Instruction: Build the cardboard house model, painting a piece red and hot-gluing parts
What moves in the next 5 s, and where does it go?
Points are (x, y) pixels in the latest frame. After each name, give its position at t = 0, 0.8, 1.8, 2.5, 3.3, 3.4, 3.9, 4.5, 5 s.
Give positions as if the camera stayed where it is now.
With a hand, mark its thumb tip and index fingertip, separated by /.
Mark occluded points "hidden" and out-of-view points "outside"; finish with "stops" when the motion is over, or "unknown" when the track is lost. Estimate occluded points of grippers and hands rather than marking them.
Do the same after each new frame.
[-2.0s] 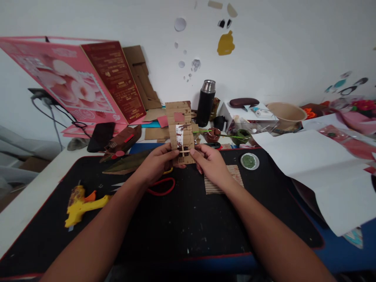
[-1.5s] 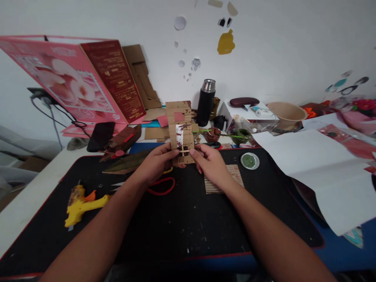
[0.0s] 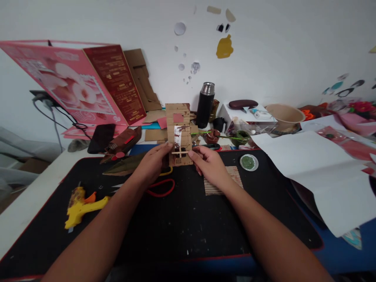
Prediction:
red-painted cardboard wall piece with windows: (180, 135) (192, 139) (190, 145) (190, 148) (189, 150) stops
left hand: (175, 144)/(181, 145) (177, 148)/(181, 134) (166, 137)/(171, 143) (180, 151)/(173, 163) (184, 161)/(173, 170) (184, 161)/(174, 170) (184, 161)/(174, 171) (182, 159)/(175, 166) (180, 158)/(176, 164)
right hand: (187, 151)/(189, 156) (187, 152)/(199, 162) (198, 142)/(201, 154) (200, 141)/(205, 155) (198, 142)/(202, 155) stops

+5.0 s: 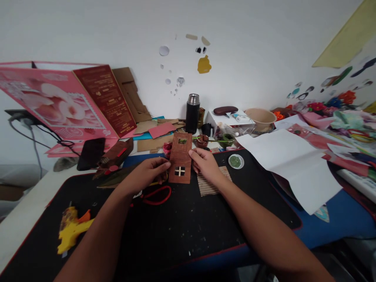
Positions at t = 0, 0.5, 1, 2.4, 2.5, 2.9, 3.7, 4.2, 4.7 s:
red-painted cardboard wall piece with windows: (181, 157) (181, 158) (180, 158) (167, 172) (166, 173) (167, 171) (173, 135) (164, 141) (150, 139)
left hand: (174, 163)/(171, 170) (175, 164)/(171, 172) (176, 166)/(172, 174) (164, 160)/(162, 165) (164, 161)/(161, 166) (160, 156)/(163, 162) (180, 158)/(181, 157) (171, 152)/(173, 163) unknown
right hand: (188, 150)/(193, 161) (187, 150)/(193, 160) (187, 150)/(192, 161) (197, 142)/(196, 158) (190, 148)/(192, 160) (188, 150)/(191, 159) (196, 144)/(197, 150) (186, 153)/(187, 158) (180, 158)/(180, 163)

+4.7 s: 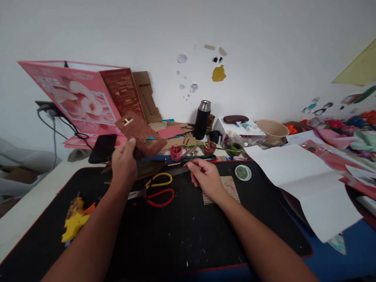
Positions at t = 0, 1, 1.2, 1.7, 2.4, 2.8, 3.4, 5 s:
red-painted cardboard wall piece with windows: (160, 141) (135, 134) (135, 135) (141, 136) (148, 139) (162, 145) stops
right hand: (187, 163)/(186, 168) (164, 164)/(167, 165) (167, 161)/(169, 161) (165, 160)/(166, 159) (165, 167)/(169, 163) (177, 179)/(180, 176) (177, 174)/(182, 177) (181, 172)/(181, 173)

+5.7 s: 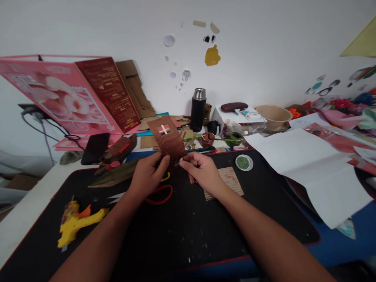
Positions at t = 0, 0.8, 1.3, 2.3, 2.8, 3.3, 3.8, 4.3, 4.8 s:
red-painted cardboard wall piece with windows: (169, 141) (172, 144) (172, 143) (154, 148) (157, 158) (156, 158) (167, 147) (175, 145) (177, 144)
small wooden stick: (180, 161) (179, 165) (179, 165) (190, 152) (188, 154) (184, 158) (179, 164) stops
left hand: (167, 157)/(162, 169) (172, 162)/(169, 170) (172, 161)/(167, 170) (157, 151)/(152, 159) (154, 155)/(149, 166) (150, 154)/(146, 163) (162, 153)/(158, 160) (172, 160)/(167, 166) (176, 163)/(171, 167)
right hand: (179, 162)/(182, 165) (181, 165)/(181, 168) (180, 165)/(181, 168) (188, 151)/(189, 155) (186, 154)/(187, 157) (183, 157)/(184, 161) (177, 164)/(179, 166) (177, 165)/(179, 170) (177, 165)/(180, 170)

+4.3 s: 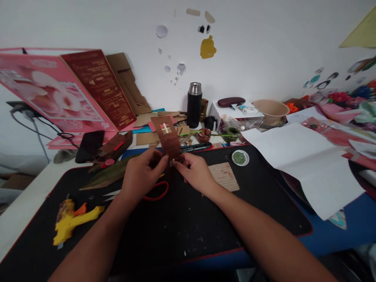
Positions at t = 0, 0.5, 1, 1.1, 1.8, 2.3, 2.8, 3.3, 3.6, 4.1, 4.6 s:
red-painted cardboard wall piece with windows: (169, 141) (171, 140) (147, 148) (149, 150) (157, 160) (151, 158) stops
yellow hot glue gun: (69, 221) (69, 221) (69, 221) (69, 221) (69, 221) (69, 221) (69, 221) (87, 218) (74, 212) (148, 143) (180, 145)
small wooden stick: (173, 161) (173, 161) (174, 159) (174, 160) (172, 162) (169, 161) (89, 162) (17, 184) outside (99, 156) (168, 167)
left hand: (167, 156)/(162, 163) (170, 160)/(166, 163) (142, 147)/(139, 154) (146, 149)/(142, 156) (161, 156)/(160, 160) (167, 160)/(167, 164) (75, 156)/(77, 158) (10, 182)/outside outside (92, 150)/(105, 154) (168, 160)/(171, 167)
right hand: (173, 162)/(174, 166) (173, 162)/(176, 166) (174, 159)/(174, 163) (173, 160)/(174, 163) (172, 163)/(172, 165) (171, 166)/(172, 169) (99, 223)/(107, 206) (79, 232)/(93, 211) (63, 231)/(89, 219) (149, 152)/(153, 162) (173, 152)/(169, 160)

